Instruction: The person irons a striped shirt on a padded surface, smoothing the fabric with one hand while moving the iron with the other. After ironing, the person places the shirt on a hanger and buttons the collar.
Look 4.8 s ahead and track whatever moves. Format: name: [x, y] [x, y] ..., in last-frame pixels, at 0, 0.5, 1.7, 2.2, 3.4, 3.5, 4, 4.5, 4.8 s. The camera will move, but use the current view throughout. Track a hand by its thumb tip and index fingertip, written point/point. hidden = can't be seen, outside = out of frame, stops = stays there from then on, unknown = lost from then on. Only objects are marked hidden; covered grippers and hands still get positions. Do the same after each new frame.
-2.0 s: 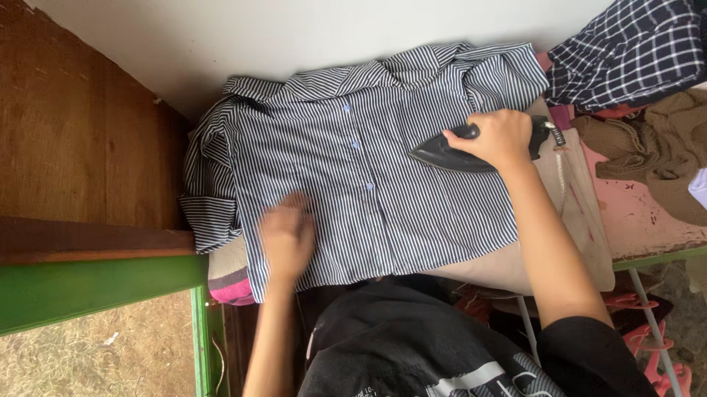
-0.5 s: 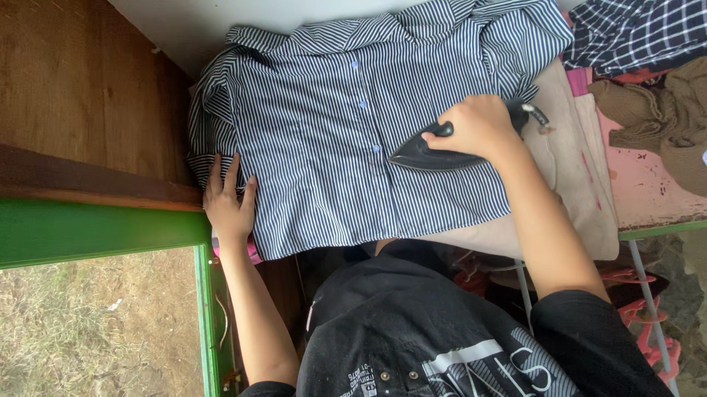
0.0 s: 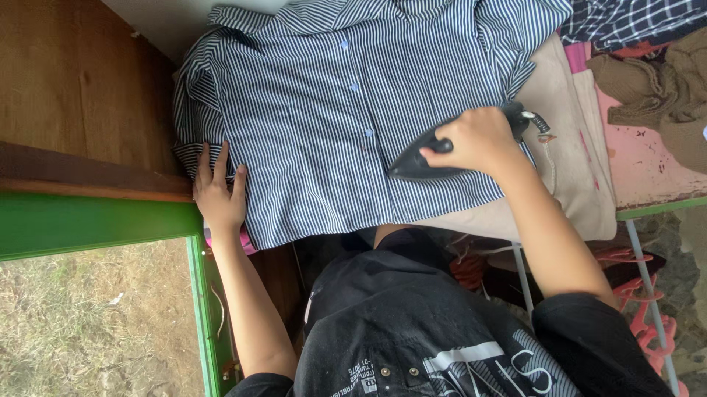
black clothes iron: [453, 148] [461, 161] [486, 135] [460, 63] [475, 169] [479, 174] [447, 163] [438, 142] [426, 93]
left hand: [243, 165]/[224, 144] [240, 166]/[221, 144] [485, 211]/[502, 186] [487, 210]/[505, 183] [342, 198]/[332, 187] [330, 200]/[308, 180] [346, 201]/[312, 176] [417, 214]/[420, 183] [423, 209]/[428, 175]
right hand: [422, 153]/[450, 147] [429, 151]/[452, 145] [454, 133]/[480, 122] [431, 22]/[460, 32] [443, 182]/[464, 169] [447, 192]/[467, 176] [412, 174]/[433, 157] [403, 128]/[428, 120] [395, 61]/[425, 68]

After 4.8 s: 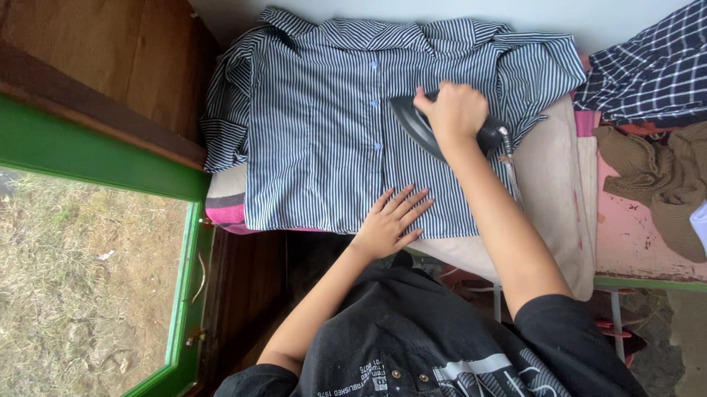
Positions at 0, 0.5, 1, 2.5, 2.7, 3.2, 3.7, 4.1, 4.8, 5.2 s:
black clothes iron: [442, 125] [440, 110] [443, 165] [455, 138] [448, 119] [478, 123] [491, 147] [493, 149] [465, 177] [455, 189]
left hand: [421, 233]/[431, 201] [421, 231]/[432, 199] [369, 197]/[377, 195] [416, 193]/[413, 163] [416, 193]/[412, 163] [418, 194]/[413, 165] [415, 197]/[420, 177] [304, 174]/[298, 157] [262, 183]/[233, 164] [255, 169]/[242, 168]
right hand: [419, 90]/[445, 102] [417, 71]/[442, 80] [411, 157]/[433, 155] [421, 133]/[452, 115] [419, 100]/[455, 94] [456, 86]/[489, 90] [460, 134]/[485, 130] [467, 127]/[488, 131] [441, 153]/[466, 159] [431, 201]/[449, 190]

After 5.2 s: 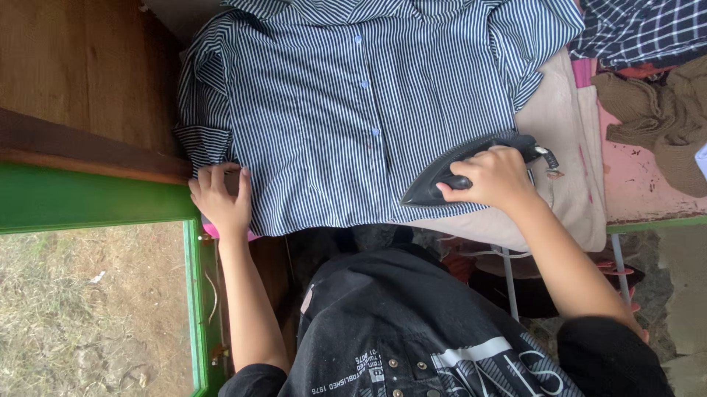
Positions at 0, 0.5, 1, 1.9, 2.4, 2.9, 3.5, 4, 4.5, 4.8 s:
black clothes iron: [464, 171] [451, 102] [445, 89] [455, 136] [462, 181] [387, 168] [332, 143] [342, 151] [343, 163] [334, 156]
left hand: [249, 170]/[235, 171] [256, 172]/[241, 174] [255, 173]/[244, 176] [252, 171]/[244, 173] [256, 176]/[243, 178] [261, 202]/[263, 212] [276, 211]/[271, 220] [265, 164]/[259, 170] [252, 168]/[251, 171] [262, 183]/[257, 192]
right hand: [440, 186]/[457, 172] [426, 71]/[449, 68] [419, 57]/[439, 56] [428, 116]/[452, 122] [440, 192]/[458, 182] [367, 164]/[393, 160] [294, 146]/[321, 116] [307, 173]/[332, 147] [319, 201]/[334, 168] [296, 166]/[321, 137]

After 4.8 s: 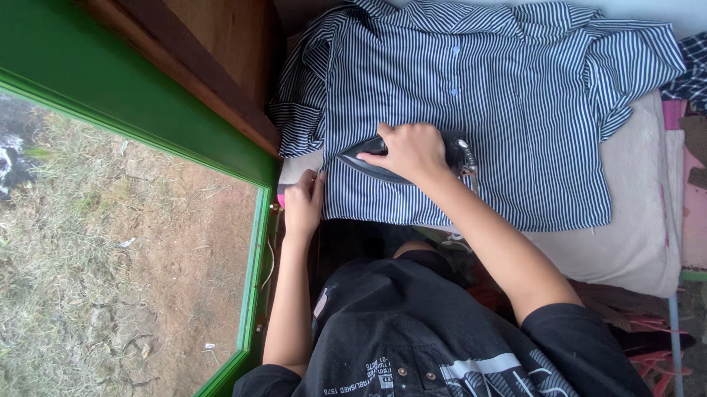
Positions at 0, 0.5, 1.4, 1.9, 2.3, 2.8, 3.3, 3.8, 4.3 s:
black clothes iron: [398, 157] [390, 136] [399, 100] [394, 81] [399, 69] [401, 84] [407, 69] [407, 71] [398, 118]
left hand: [323, 173]/[316, 181] [337, 157]/[325, 144] [327, 159]/[321, 169] [326, 159]/[319, 170] [330, 157]/[323, 168] [339, 93]/[339, 82] [335, 96]/[328, 70] [325, 99]/[330, 80] [323, 99]/[329, 80]
right hand: [360, 161]/[388, 136] [349, 139]/[380, 113] [364, 108]/[390, 74] [359, 81]/[383, 48] [362, 65]/[390, 44] [375, 89]/[396, 52] [376, 72]/[399, 43] [373, 63]/[408, 52] [364, 119]/[392, 103]

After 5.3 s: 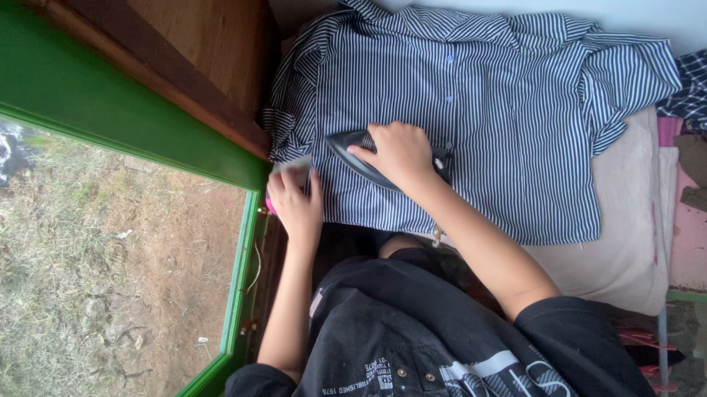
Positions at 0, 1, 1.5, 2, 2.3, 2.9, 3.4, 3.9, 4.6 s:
black clothes iron: [387, 160] [388, 199] [394, 138] [388, 99] [390, 91] [393, 103] [399, 134] [389, 134] [402, 184]
left hand: [313, 171]/[298, 172] [329, 153]/[334, 132] [331, 163]/[326, 135] [332, 160]/[329, 140] [333, 159]/[329, 139] [324, 160]/[323, 136] [323, 163]/[320, 135] [318, 173]/[302, 163] [307, 194]/[303, 196]
right hand: [348, 155]/[381, 150] [350, 219]/[376, 202] [359, 131]/[386, 115] [355, 93]/[383, 72] [359, 86]/[379, 60] [365, 94]/[394, 86] [366, 125]/[393, 111] [361, 122]/[392, 119] [364, 185]/[391, 165]

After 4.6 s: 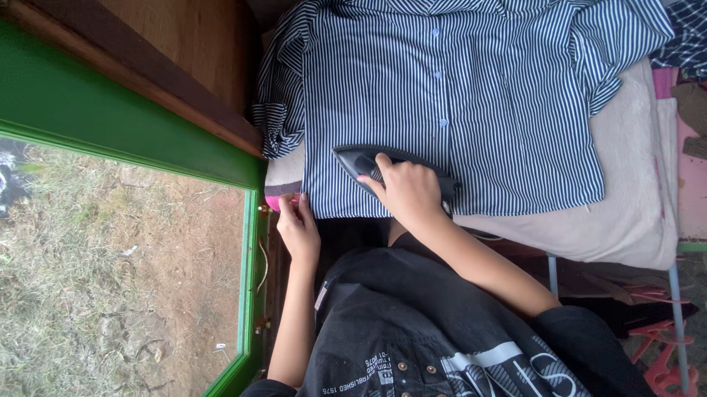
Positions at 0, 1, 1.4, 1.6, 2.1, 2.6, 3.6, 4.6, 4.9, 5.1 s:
black clothes iron: [395, 179] [508, 210] [551, 177] [545, 179] [531, 156] [503, 99] [481, 64] [484, 73] [487, 109] [495, 148]
left hand: [301, 196]/[297, 199] [368, 174]/[363, 159] [436, 210]/[445, 200] [427, 218]/[438, 209] [465, 211]/[468, 201] [474, 200]/[493, 177] [476, 197]/[495, 176] [304, 157]/[286, 137] stops
right hand: [358, 183]/[384, 160] [506, 201]/[525, 204] [518, 191]/[557, 181] [514, 186]/[554, 178] [495, 163]/[536, 145] [469, 94]/[513, 73] [446, 48]/[486, 30] [452, 53]/[491, 47] [454, 107]/[482, 99] [462, 157]/[486, 144]

